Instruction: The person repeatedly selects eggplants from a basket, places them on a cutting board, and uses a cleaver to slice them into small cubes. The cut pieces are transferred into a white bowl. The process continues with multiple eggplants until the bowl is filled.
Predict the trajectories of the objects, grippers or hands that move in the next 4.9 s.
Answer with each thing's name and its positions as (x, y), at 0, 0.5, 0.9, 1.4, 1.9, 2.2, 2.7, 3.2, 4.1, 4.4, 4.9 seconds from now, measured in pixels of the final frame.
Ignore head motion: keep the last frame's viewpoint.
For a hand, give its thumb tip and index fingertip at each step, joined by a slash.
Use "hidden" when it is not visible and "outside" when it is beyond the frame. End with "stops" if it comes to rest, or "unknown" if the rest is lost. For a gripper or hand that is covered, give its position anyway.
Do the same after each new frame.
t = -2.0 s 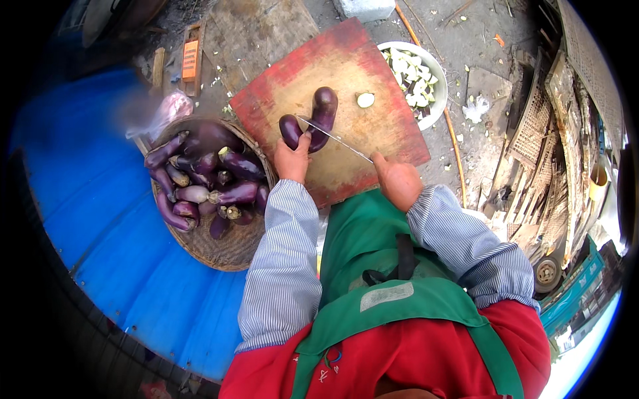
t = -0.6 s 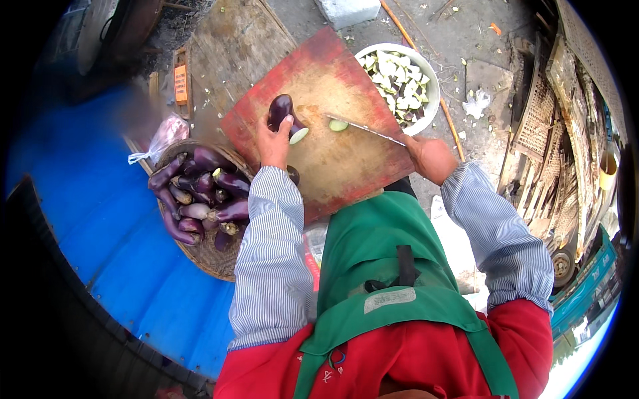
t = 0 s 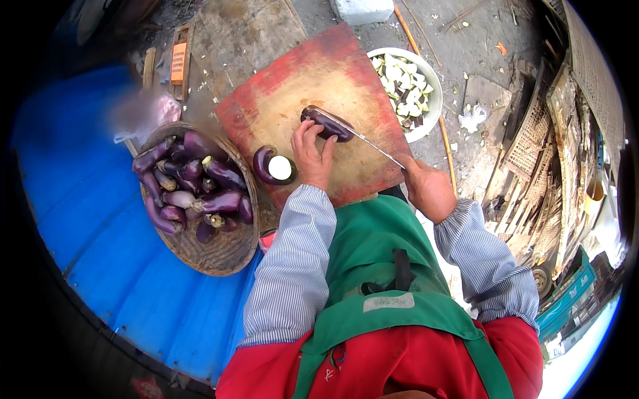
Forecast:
steel cleaver: (357, 135) (330, 133) (323, 131) (324, 130) (331, 129) (315, 119) (328, 118) (326, 121) (324, 96) (326, 98) (318, 90)
straight eggplant section: (327, 124) (330, 121) (328, 120) (328, 117) (329, 115) (329, 112) (330, 112) (332, 129) (338, 108) (338, 102) (334, 105)
left hand: (334, 139)/(320, 125) (335, 139)/(321, 123) (332, 137)/(317, 122) (333, 133)/(318, 120) (333, 130)/(317, 119) (335, 128)/(318, 117) (337, 127)/(321, 119) (331, 138)/(319, 140) (335, 131)/(328, 111) (334, 120)/(334, 101) (333, 145)/(332, 105)
right hand: (410, 177)/(403, 159) (391, 176)/(385, 161) (381, 170)/(376, 158) (386, 166)/(379, 152) (394, 162)/(388, 149) (386, 149)/(374, 136) (387, 139)/(377, 128) (381, 147)/(375, 137) (388, 129)/(377, 114) (393, 120)/(381, 109) (377, 114)/(368, 96)

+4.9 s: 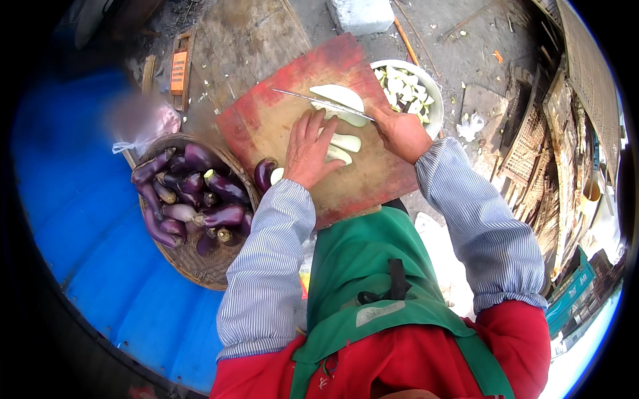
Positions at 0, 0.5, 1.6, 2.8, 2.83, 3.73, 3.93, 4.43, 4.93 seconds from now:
steel cleaver: (323, 103) (394, 111) (379, 121) (350, 114) (349, 123) (344, 144) (331, 124) (336, 144) (334, 151)
straight eggplant section: (338, 118) (347, 128) (350, 129) (345, 138) (346, 138) (344, 139) (346, 132) stops
left hand: (338, 159)/(336, 118) (338, 153)/(345, 98) (357, 163)/(324, 117) (354, 162)/(320, 123) (354, 162)/(319, 124) (345, 162)/(318, 132) (346, 158)/(322, 131) (342, 164)/(319, 138) (338, 172)/(314, 147)
right hand: (382, 127)/(373, 109) (412, 161)/(416, 148) (408, 172)/(411, 156) (387, 167)/(386, 153) (389, 176)/(388, 161) (384, 190)/(382, 177) (370, 170)/(369, 156) (373, 186)/(372, 176) (374, 195)/(373, 183)

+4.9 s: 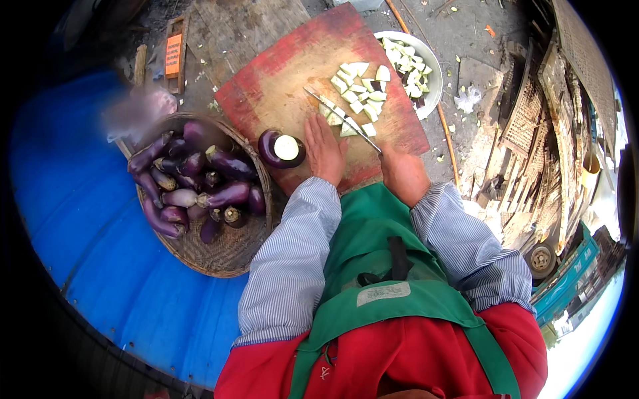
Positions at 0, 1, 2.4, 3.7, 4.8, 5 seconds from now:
steel cleaver: (340, 117) (327, 136) (373, 120) (345, 103) (296, 107) (298, 117)
curved eggplant section: (281, 149) (281, 149) (298, 135) (331, 109) (320, 105) (306, 104)
left hand: (345, 140)/(319, 115) (307, 71)/(302, 64) (296, 141)/(284, 141) (324, 114)/(318, 114) (326, 128)/(293, 109) (306, 120)/(282, 110)
right hand: (384, 159)/(383, 147) (372, 169)/(369, 154) (413, 161)/(410, 148) (382, 148)/(380, 135) (354, 148)/(352, 136) (364, 156)/(359, 142)

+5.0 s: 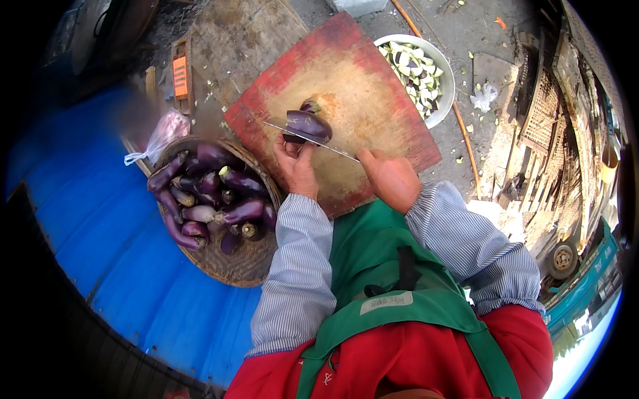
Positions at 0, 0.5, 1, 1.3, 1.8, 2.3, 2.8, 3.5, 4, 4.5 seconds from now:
steel cleaver: (304, 137) (290, 152) (301, 139) (291, 133) (309, 122) (311, 162) (292, 146) (384, 129) (352, 132) (347, 131)
curved eggplant section: (309, 125) (313, 137) (315, 133) (313, 130) (316, 154) (319, 151) (319, 148) (355, 139) stops
left hand: (312, 138)/(289, 129) (293, 147)/(298, 141) (292, 134)/(302, 136) (290, 133)/(302, 136) (297, 159)/(298, 150) (315, 159)/(301, 152) (316, 158)/(302, 155) (348, 149)/(336, 126) (358, 158)/(348, 145) (358, 158)/(349, 147)
right hand: (372, 172)/(366, 159) (359, 173)/(353, 160) (376, 168)/(365, 154) (354, 152)/(346, 142) (366, 146)/(359, 137) (372, 180)/(367, 173) (341, 168)/(337, 158) (420, 171)/(422, 161) (409, 163)/(401, 149) (398, 163)/(391, 148)

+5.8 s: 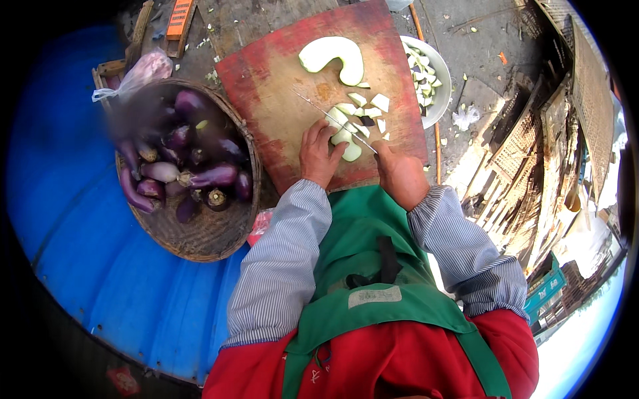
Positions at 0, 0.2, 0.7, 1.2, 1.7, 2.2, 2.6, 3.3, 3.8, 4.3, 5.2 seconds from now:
steel cleaver: (334, 120) (323, 107) (313, 118) (335, 142) (330, 139) (330, 147) (332, 116) (318, 149) (332, 116) (321, 135) (324, 86)
curved eggplant section: (343, 134) (344, 134) (343, 142) (340, 146) (340, 146) (336, 148) (332, 145) (328, 151) (329, 146) (388, 92) (388, 92)
C-shaped eggplant half: (334, 54) (334, 54) (334, 54) (334, 54) (334, 54) (334, 54) (334, 54) (334, 54) (334, 54) (343, 58) (317, 108)
left hand: (344, 144)/(335, 130) (345, 143)/(334, 129) (343, 145)/(333, 132) (334, 149)/(327, 141) (344, 157)/(331, 147) (343, 157)/(329, 149) (334, 156)/(328, 143) (327, 163)/(327, 156) (319, 146)/(315, 136) (324, 62)/(320, 31) (327, 122)/(296, 112)
right hand: (379, 158)/(376, 143) (366, 144)/(365, 132) (366, 149)/(362, 139) (383, 174)/(379, 162) (381, 168)/(376, 157) (379, 178)/(375, 166) (366, 155)/(365, 147) (369, 175)/(368, 167) (365, 162)/(366, 153) (344, 164)/(345, 156) (362, 131)/(361, 120)

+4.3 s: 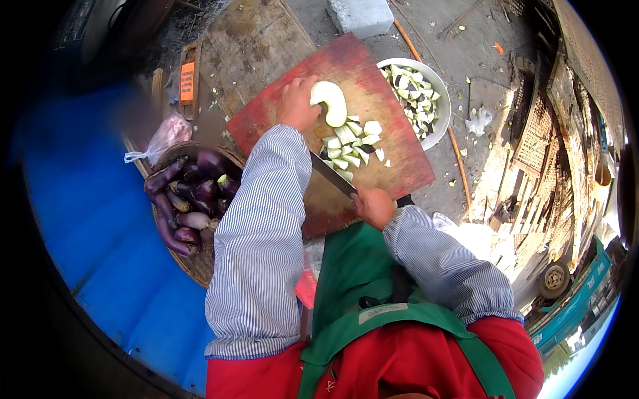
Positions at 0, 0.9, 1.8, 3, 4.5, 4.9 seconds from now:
steel cleaver: (330, 174) (322, 128) (321, 104) (309, 137) (320, 118) (322, 118)
C-shaped eggplant half: (330, 100) (320, 150) (322, 162) (327, 167) (331, 156) (328, 161)
left hand: (318, 107)/(309, 78) (334, 160)/(305, 156) (335, 169)/(307, 165) (330, 167)/(315, 167) (340, 173)/(316, 155) (337, 174)/(315, 160)
right hand: (356, 197)/(356, 190) (365, 163)/(362, 153) (362, 143)/(362, 135) (353, 171)/(349, 159) (359, 154)/(360, 144) (356, 155)/(357, 146)

